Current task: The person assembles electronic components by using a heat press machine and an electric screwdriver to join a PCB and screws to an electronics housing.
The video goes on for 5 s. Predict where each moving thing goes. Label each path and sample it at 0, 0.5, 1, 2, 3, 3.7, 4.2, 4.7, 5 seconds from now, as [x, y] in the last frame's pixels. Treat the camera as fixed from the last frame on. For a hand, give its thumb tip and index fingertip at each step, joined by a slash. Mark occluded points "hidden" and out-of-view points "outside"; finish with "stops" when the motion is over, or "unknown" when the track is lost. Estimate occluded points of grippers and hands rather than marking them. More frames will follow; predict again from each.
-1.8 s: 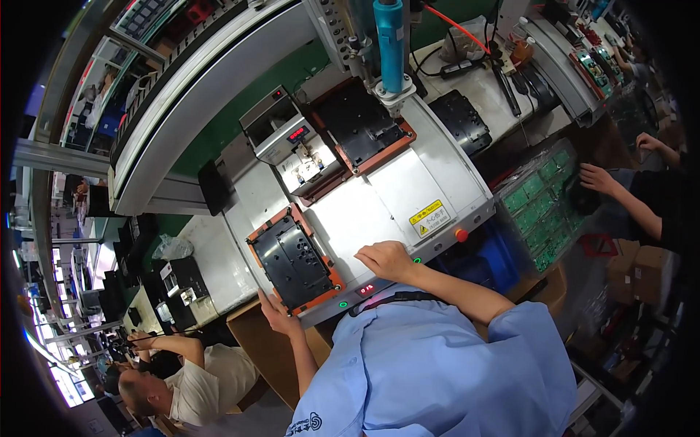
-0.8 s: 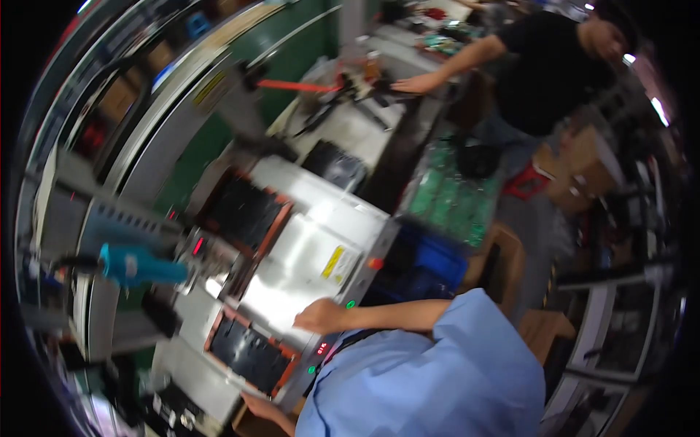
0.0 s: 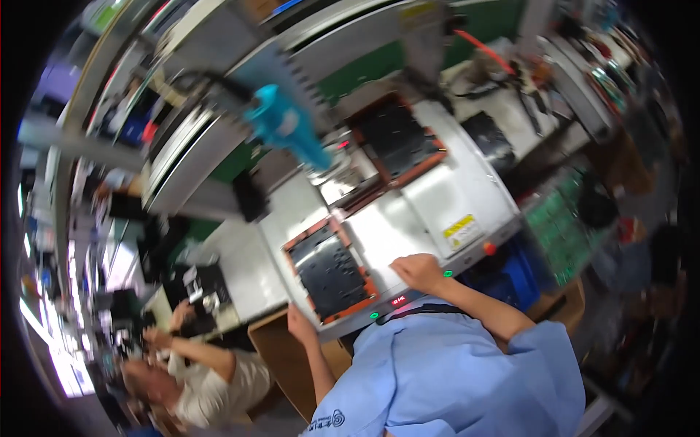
right hand: [396, 267]/[399, 266] [395, 267]/[402, 269] [391, 271]/[404, 275] [397, 271]/[411, 275] [431, 251]/[435, 246] [429, 254]/[434, 249] [405, 259]/[417, 264] [399, 262]/[411, 266] [398, 262]/[409, 267]

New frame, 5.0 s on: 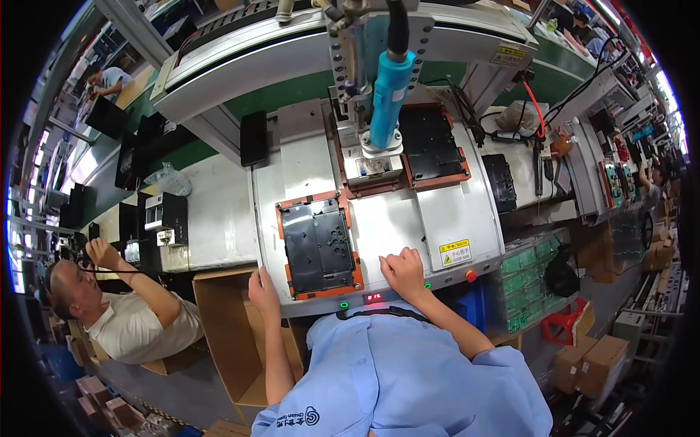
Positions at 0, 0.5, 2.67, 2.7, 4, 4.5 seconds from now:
left hand: [262, 270]/[262, 270] [260, 269]/[261, 269] [323, 303]/[302, 289] [323, 303]/[302, 289] [256, 286]/[266, 285] [255, 285]/[265, 282]
right hand: [383, 260]/[393, 269] [380, 261]/[389, 268] [351, 307]/[362, 307] [349, 307]/[360, 308] [486, 235]/[484, 230] [486, 233]/[484, 230]

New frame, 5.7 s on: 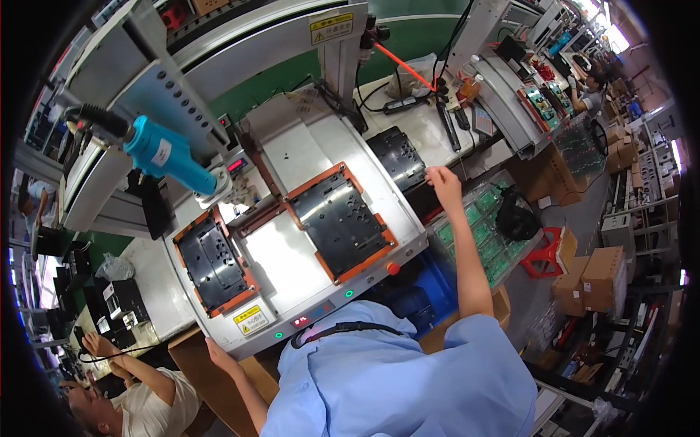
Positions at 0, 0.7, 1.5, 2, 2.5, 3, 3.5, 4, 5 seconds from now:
black corded electric screwdriver: [448, 127] [448, 122] [464, 140] [519, 118] [485, 136] [480, 140] [493, 132] [490, 68] [488, 40]
left hand: [207, 340]/[214, 331] [212, 353]/[219, 347] [211, 355]/[216, 349] [213, 346]/[211, 343] [212, 352]/[211, 346] [217, 350]/[217, 347] [219, 350]/[219, 346] [214, 352]/[214, 347] [213, 360]/[213, 356]
right hand: [432, 170]/[428, 170] [443, 132]/[455, 128] [460, 146]/[460, 145] [505, 114]/[517, 102] [464, 136]/[471, 126] [480, 127]/[483, 117] [490, 115]/[495, 111] [481, 55]/[492, 56] [476, 31]/[486, 33]

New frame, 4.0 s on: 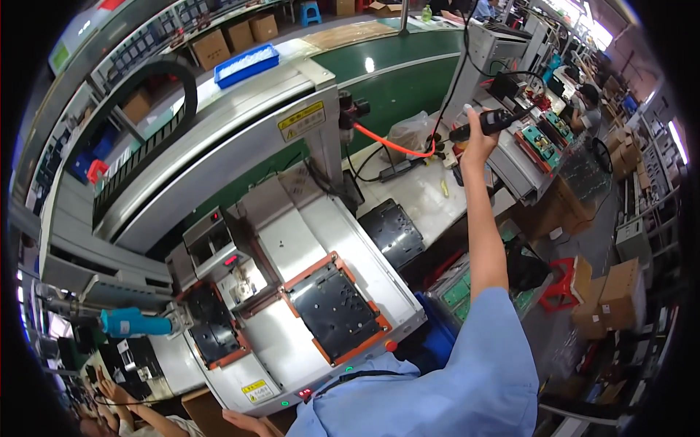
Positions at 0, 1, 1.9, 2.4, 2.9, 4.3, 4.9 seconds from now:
black corded electric screwdriver: [481, 126] [477, 90] [477, 101] [460, 107] [448, 102] [466, 103] [466, 115]
right hand: [471, 112]/[483, 110] [464, 81]/[474, 81] [468, 89]/[476, 91] [457, 93]/[464, 96] [437, 89]/[445, 90] [460, 91]/[468, 93] [467, 98]/[473, 102]

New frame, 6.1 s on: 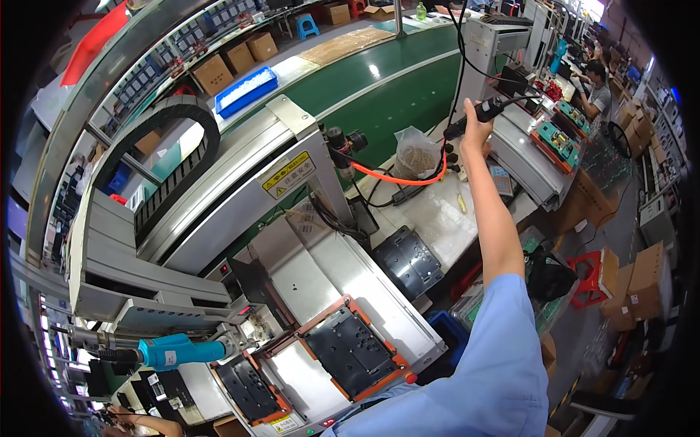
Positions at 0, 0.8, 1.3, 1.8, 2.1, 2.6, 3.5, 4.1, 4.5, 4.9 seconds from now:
black corded electric screwdriver: [474, 119] [498, 117] [514, 125] [477, 278] [459, 316] [464, 327] [456, 329] [446, 355] [429, 385] [423, 385]
right hand: [465, 99]/[474, 101] [498, 96]/[506, 101] [526, 99]/[527, 106] [510, 238]/[497, 228] [495, 280]/[482, 268] [494, 298]/[485, 284] [490, 299]/[476, 286] [477, 328]/[457, 316] [410, 372]/[417, 355] [403, 375]/[411, 359]

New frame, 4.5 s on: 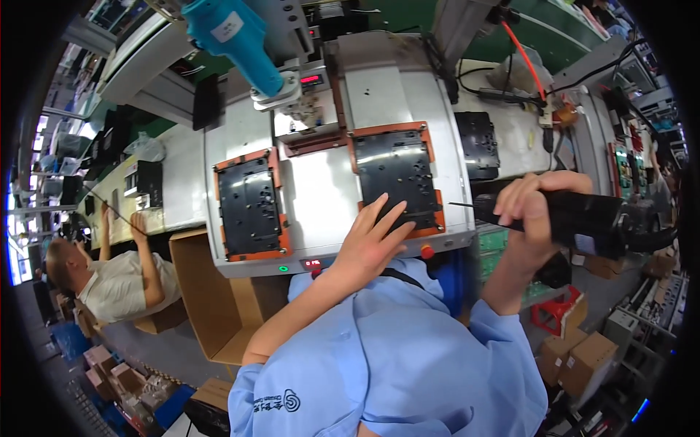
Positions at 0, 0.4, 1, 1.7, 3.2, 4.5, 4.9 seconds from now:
black corded electric screwdriver: [547, 216] [535, 217] [521, 215] [536, 228] [273, 215] [250, 219] [216, 251]
left hand: [401, 247]/[412, 219] [382, 242]/[412, 223] [385, 244]/[412, 224] [392, 241]/[412, 221] [265, 227]/[265, 209] unknown
right hand: [537, 189]/[552, 172] [522, 194]/[536, 179] [502, 193]/[518, 182] [553, 213]/[552, 211] [261, 176]/[265, 177] [226, 187]/[245, 199] [204, 255]/[218, 232]

